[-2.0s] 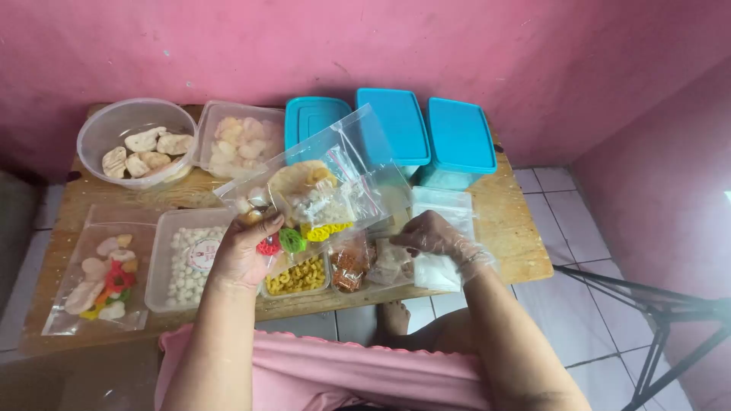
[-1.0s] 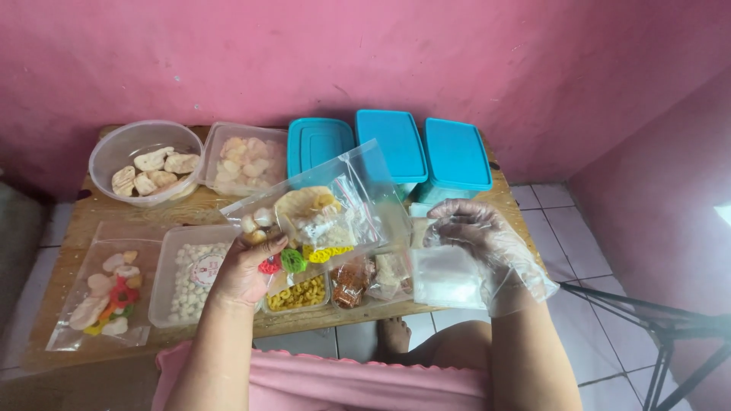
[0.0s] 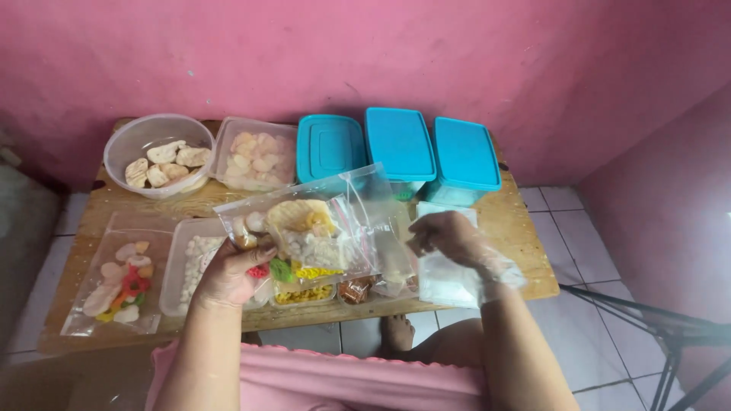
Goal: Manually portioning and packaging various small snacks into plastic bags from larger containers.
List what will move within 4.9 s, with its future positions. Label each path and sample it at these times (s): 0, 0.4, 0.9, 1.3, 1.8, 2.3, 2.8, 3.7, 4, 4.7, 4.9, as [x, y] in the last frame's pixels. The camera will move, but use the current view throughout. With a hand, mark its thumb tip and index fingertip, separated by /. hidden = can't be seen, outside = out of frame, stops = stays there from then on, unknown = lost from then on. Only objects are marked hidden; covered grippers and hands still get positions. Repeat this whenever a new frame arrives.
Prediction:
clear zip bag of mixed snacks: [306, 232] [302, 231] [261, 229] [249, 213] [250, 229] [261, 295] [261, 309] [280, 282] [281, 282] [274, 291] [270, 290]
red chili powder sachet: hidden hidden hidden hidden [371, 261] [375, 242] [348, 269] [340, 253] [339, 249] [298, 265] [299, 255]
left hand: [277, 249]/[268, 243] [271, 253]/[263, 251] [230, 263]/[227, 251] [219, 250]/[210, 235] [222, 269]/[213, 256] [223, 330]/[220, 312] [229, 342]/[228, 314] [256, 314]/[255, 293] [258, 312]/[253, 284] [259, 320]/[256, 293] [254, 319]/[249, 292]
right hand: [433, 241]/[415, 236] [406, 233]/[402, 220] [344, 277]/[347, 258] [360, 269]/[364, 247] [374, 255]/[370, 251] [379, 242]/[373, 233] [355, 257]/[350, 234] [343, 255]/[328, 238] [367, 239]/[358, 228] [348, 262]/[317, 245] [342, 265]/[330, 244]

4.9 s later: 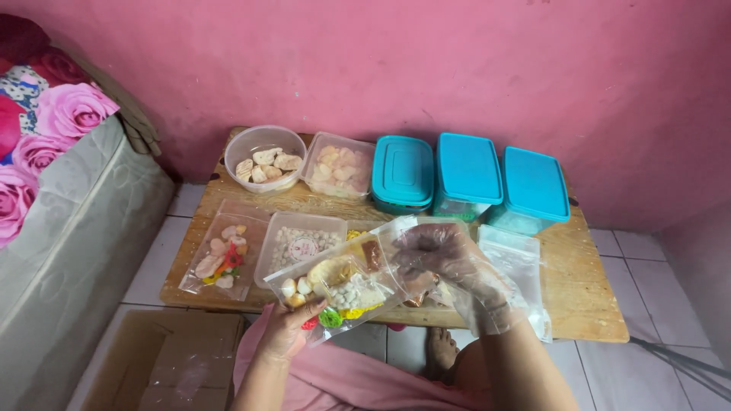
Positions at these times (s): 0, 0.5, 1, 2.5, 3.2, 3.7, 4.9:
clear zip bag of mixed snacks: [340, 281] [341, 282] [347, 286] [356, 324] [343, 330] [355, 308] [368, 287]
red chili powder sachet: [372, 253] [372, 254] [361, 272] [362, 325] [358, 309] [356, 298] [369, 292]
left hand: [321, 305]/[320, 282] [322, 306]/[320, 281] [325, 309]/[323, 284] [354, 347]/[367, 286] [354, 315]/[355, 298] [359, 288]/[362, 283] [366, 270]/[368, 273]
right hand: [408, 268]/[400, 248] [408, 263]/[396, 235] [413, 272]/[389, 250] [383, 313]/[355, 305] [377, 280]/[370, 259] [398, 275]/[396, 273] [389, 277]/[397, 277]

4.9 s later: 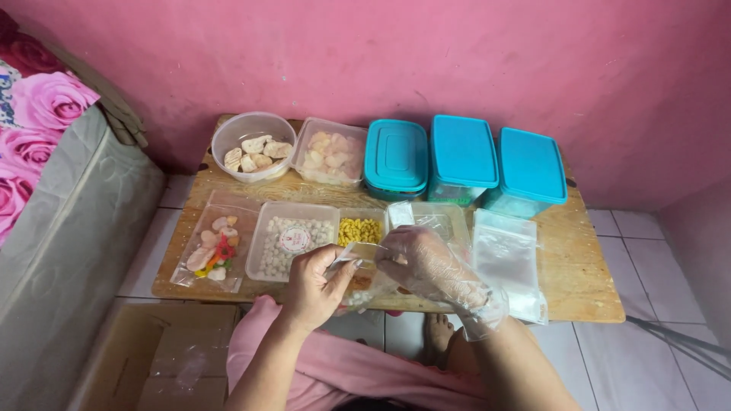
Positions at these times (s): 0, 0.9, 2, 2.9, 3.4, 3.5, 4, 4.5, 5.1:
clear zip bag of mixed snacks: [359, 277] [356, 285] [360, 297] [352, 288] [330, 254] [322, 253] [294, 276] [237, 311] outside
red chili powder sachet: [360, 282] [356, 286] hidden [336, 279] [320, 240] [311, 238] [282, 263] [221, 315] hidden
left hand: [356, 260]/[359, 263] [347, 264]/[349, 269] [361, 281]/[362, 282] [325, 246]/[322, 243] [337, 277]/[326, 278] [330, 274]/[319, 273] [277, 277]/[279, 276] [193, 298]/[193, 287] outside
right hand: [380, 266]/[388, 266] [378, 269]/[391, 271] [366, 284]/[381, 284] [380, 255]/[376, 257] [349, 251]/[351, 236] [341, 287]/[342, 234] [327, 296]/[316, 271] [330, 307]/[314, 293] [367, 298]/[348, 278]

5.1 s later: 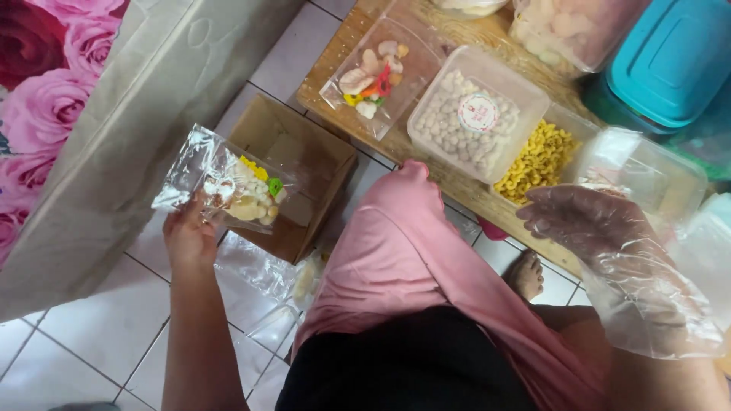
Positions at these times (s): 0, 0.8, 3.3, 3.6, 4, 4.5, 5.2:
clear zip bag of mixed snacks: [228, 183] [269, 225] hidden hidden hidden hidden hidden
left hand: [194, 200]/[191, 200] [252, 244]/[253, 241] unknown
right hand: [551, 231]/[539, 195] [554, 256]/[530, 201] outside outside outside outside outside

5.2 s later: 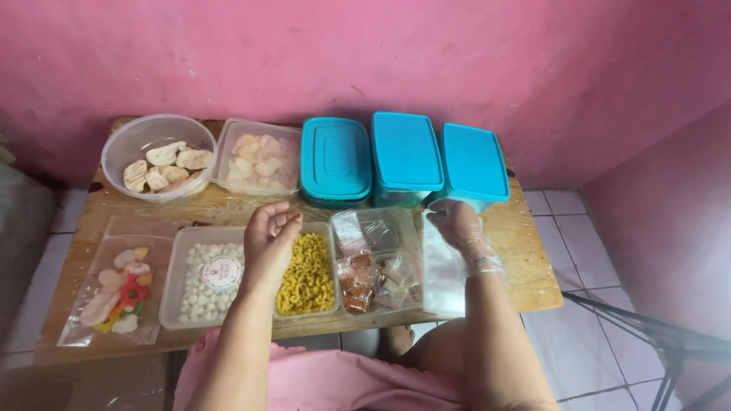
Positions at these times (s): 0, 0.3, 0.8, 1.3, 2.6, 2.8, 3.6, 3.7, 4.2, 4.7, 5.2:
small empty clear pouch: [347, 229] [347, 229] [347, 229] [347, 229] [336, 224] [340, 226] [343, 227] [344, 227] [333, 242] [335, 227] [346, 222]
left hand: [300, 218]/[286, 204] [324, 226]/[314, 211] [287, 243]/[280, 230] [268, 248]/[261, 237] [293, 251]/[287, 240] [295, 251]/[289, 240] [296, 247]/[290, 237] [299, 247]/[293, 236] [332, 234]/[330, 224] [326, 226]/[322, 226] [339, 257]/[327, 256]
right hand: [427, 216]/[429, 209] [390, 245]/[395, 220] [429, 215]/[430, 210] [377, 225]/[381, 214] [338, 228]/[349, 215] [345, 227]/[345, 219] [362, 211]/[361, 206] [363, 212]/[363, 208] [358, 218]/[357, 212] [343, 220]/[344, 213] [354, 219]/[358, 208]

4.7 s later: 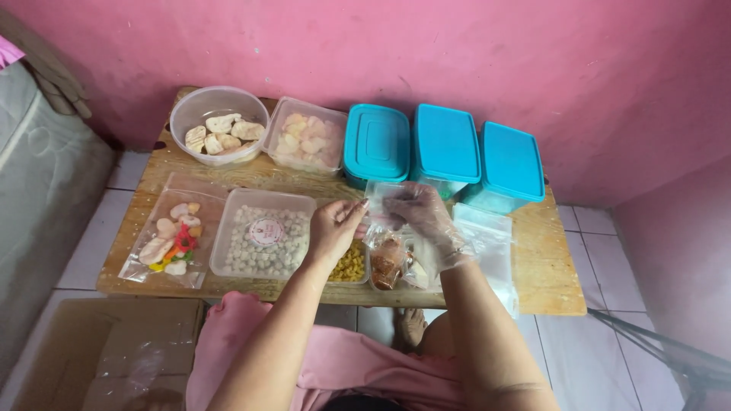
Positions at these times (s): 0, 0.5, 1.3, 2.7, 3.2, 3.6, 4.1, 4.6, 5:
red chili powder sachet: [386, 247] [379, 244] [367, 220] hidden hidden hidden hidden hidden hidden
small empty clear pouch: [384, 205] [386, 207] [389, 211] [387, 209] [380, 219] [384, 208] [370, 211] [371, 217] [354, 203]
left hand: [367, 208]/[362, 209] [370, 242]/[358, 240] [357, 215]/[359, 209] [375, 219]/[363, 205] [373, 212]/[372, 213] [364, 216]/[364, 211] [357, 209]/[359, 205] [358, 212]/[360, 207] [335, 200]/[337, 197]
right hand: [384, 204]/[385, 198] [390, 207]/[394, 198] [396, 211]/[394, 210] [404, 196]/[403, 196] [390, 216]/[389, 208] [410, 194]/[407, 188] [383, 190]/[377, 185] [372, 206]/[376, 220] [372, 216]/[374, 220]

